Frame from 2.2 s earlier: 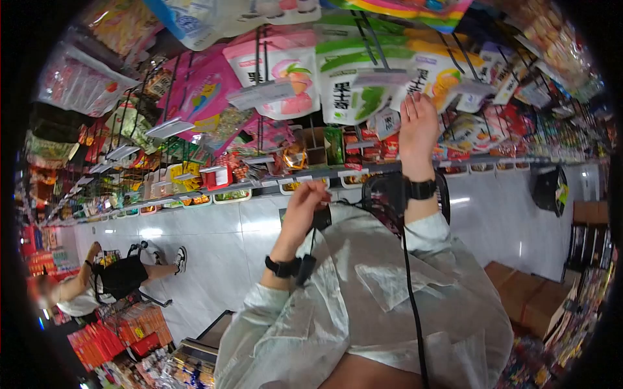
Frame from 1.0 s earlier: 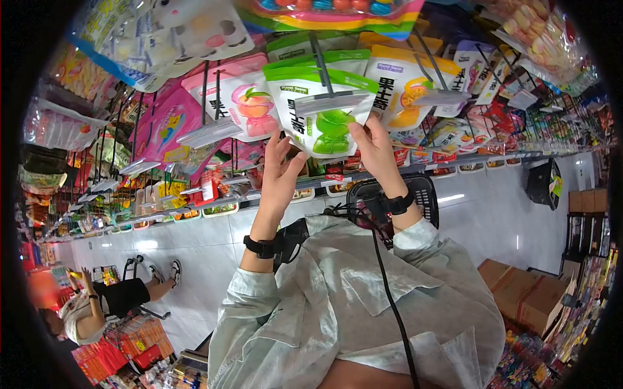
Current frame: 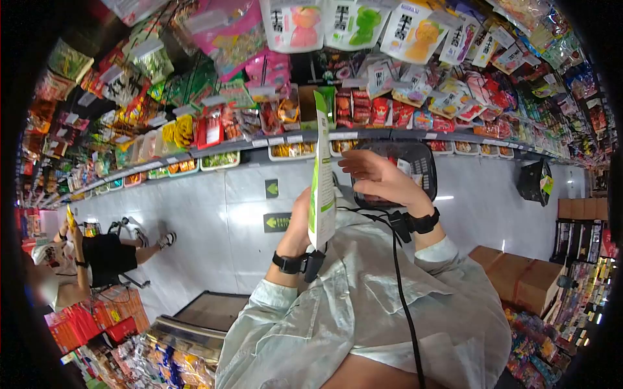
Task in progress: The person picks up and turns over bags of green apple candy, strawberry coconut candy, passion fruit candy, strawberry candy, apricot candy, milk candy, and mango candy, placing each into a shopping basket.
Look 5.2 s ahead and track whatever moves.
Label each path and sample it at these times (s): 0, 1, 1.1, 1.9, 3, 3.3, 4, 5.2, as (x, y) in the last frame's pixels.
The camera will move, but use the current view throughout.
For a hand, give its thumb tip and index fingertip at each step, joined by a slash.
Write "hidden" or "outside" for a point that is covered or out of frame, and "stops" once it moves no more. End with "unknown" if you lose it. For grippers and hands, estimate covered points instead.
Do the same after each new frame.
green apple candy bag: (322, 170) (467, 260) (467, 267) (443, 287) (462, 288) (474, 280) (491, 268) (468, 220)
left hand: (318, 186)/(330, 188) (450, 277)/(447, 263) (450, 288)/(446, 273) (431, 309)/(426, 293) (451, 305)/(447, 292) (467, 297)/(461, 287) (483, 285)/(479, 276) (464, 225)/(457, 222)
right hand: (355, 187)/(346, 156) (475, 271)/(475, 257) (471, 277)/(471, 263) (454, 297)/(454, 281) (467, 299)/(469, 283) (479, 289)/(480, 274) (493, 276)/(492, 263) (482, 227)/(475, 219)

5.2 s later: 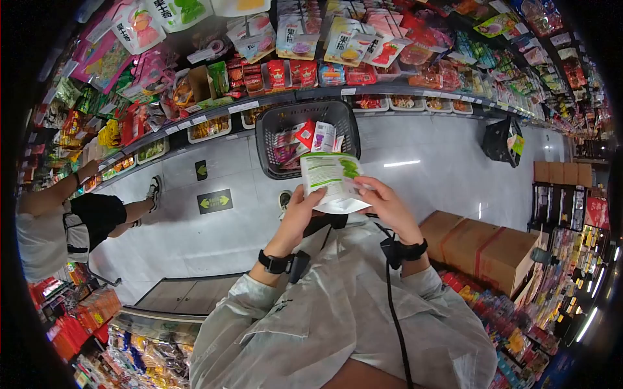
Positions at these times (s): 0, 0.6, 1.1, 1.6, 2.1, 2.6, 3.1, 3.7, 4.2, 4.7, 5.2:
green apple candy bag: (333, 181) (368, 124) (324, 140) stops
left hand: (321, 188)/(322, 184) (354, 142)/(354, 143) (397, 179)/(396, 175) (412, 224)/(413, 222) (447, 209)/(446, 207) (477, 201)/(474, 200) (465, 144)/(463, 146) (413, 104)/(414, 104) (415, 31)/(414, 33) outside (421, 1)/outside
right hand: (362, 189)/(356, 180) (402, 135)/(392, 117) (415, 150)/(406, 139) (438, 208)/(433, 199) (463, 207)/(458, 199) (487, 194)/(482, 189) (485, 155)/(480, 150) (455, 91)/(450, 86) (442, 21)/(439, 14) (430, 2)/outside (441, 14)/(441, 11)

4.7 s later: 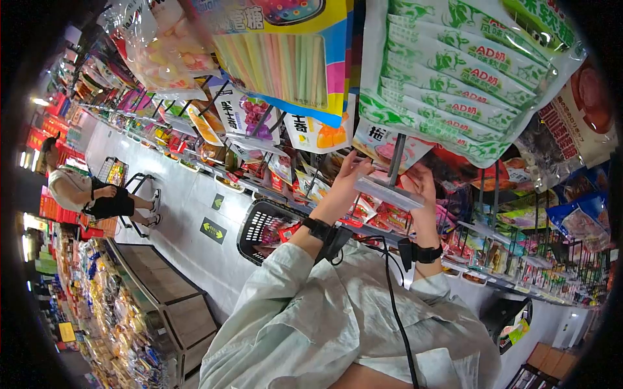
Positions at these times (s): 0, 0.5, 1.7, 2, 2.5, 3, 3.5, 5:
strawberry coconut candy bag: (389, 148) (376, 159) (362, 290) (338, 311) (333, 338) (341, 323) (320, 328) (288, 271)
left hand: (364, 164)/(358, 153) (353, 187)/(351, 176) (323, 319)/(338, 312) (338, 360)/(364, 358) outside (323, 386)/(332, 386) outside/(266, 384) (231, 312)/(237, 303)
right hand: (403, 178)/(412, 165) (396, 206)/(399, 201) (338, 366)/(352, 364) outside/(361, 385) outside outside outside (260, 305)/(269, 291)

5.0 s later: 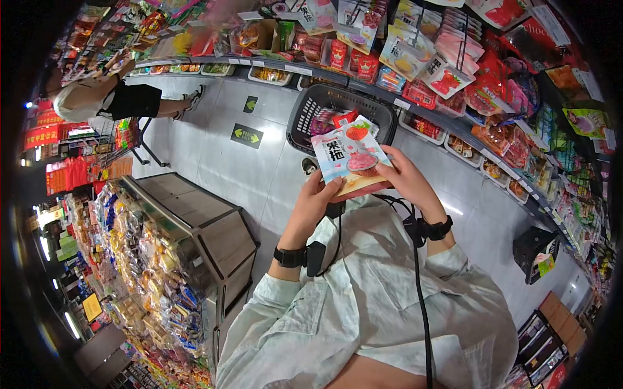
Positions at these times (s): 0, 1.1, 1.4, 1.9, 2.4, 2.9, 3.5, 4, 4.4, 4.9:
strawberry coconut candy bag: (352, 159) (324, 121) stops
green apple candy bag: outside outside outside outside outside outside outside outside outside (205, 1)
left hand: (341, 178)/(340, 170) (299, 138)/(310, 140) (265, 181)/(273, 181) (233, 185)/(242, 187) (162, 140)/(168, 138) (158, 112)/(162, 109) (187, 35)/(192, 34) (202, 5)/(208, 3) (203, 7)/(212, 4) (197, 31)/(206, 30)
right hand: (378, 166)/(380, 151) (348, 195)/(357, 181) (317, 189)/(323, 176) (273, 193)/(281, 182) (185, 152)/(190, 142) (177, 90)/(183, 84) outside outside outside (220, 15)/(227, 13)

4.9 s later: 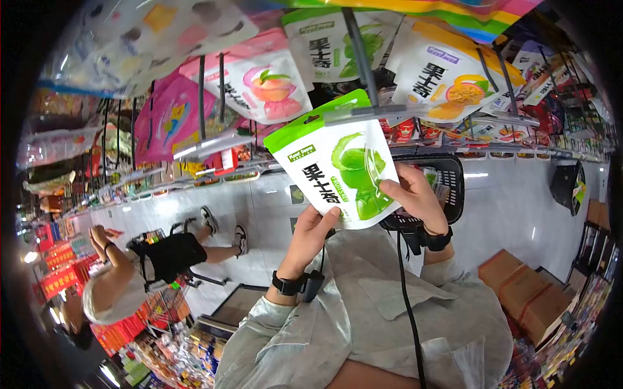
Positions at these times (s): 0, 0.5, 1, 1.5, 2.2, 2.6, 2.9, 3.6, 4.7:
green apple candy bag: (339, 163) (306, 221) (301, 307) (333, 352) (452, 343) (456, 340) (450, 341) (425, 345) (463, 262)
left hand: (336, 211)/(342, 200) (311, 252)/(311, 234) (292, 306)/(304, 296) (335, 349)/(362, 358) (428, 346)/(433, 335) (434, 348)/(439, 338) (431, 347)/(437, 341) (397, 349)/(409, 339) (421, 281)/(425, 274)
right hand: (382, 186)/(375, 173) (343, 245)/(342, 219) (322, 345)/(316, 332) (356, 354)/(358, 342) (461, 346)/(462, 339) (464, 346)/(466, 339) (465, 354)/(461, 349) (431, 360)/(439, 347) (486, 274)/(484, 268)

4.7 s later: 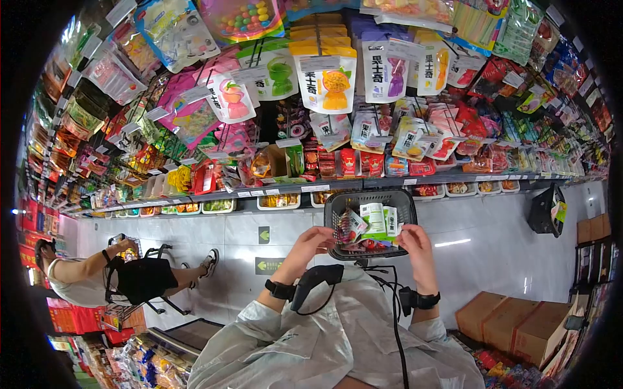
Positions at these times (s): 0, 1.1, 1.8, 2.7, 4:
passion fruit candy bag: (327, 83) (327, 83) (327, 83) (305, 105) (321, 269)
left hand: (326, 234)/(333, 233) (225, 241)/(230, 239) (282, 130)/(282, 121) (285, 129)/(290, 117) (328, 277)/(346, 290)
right hand: (405, 234)/(402, 230) (279, 216)/(280, 213) (344, 112)/(363, 100) (322, 138)/(327, 125) (337, 329)/(346, 310)

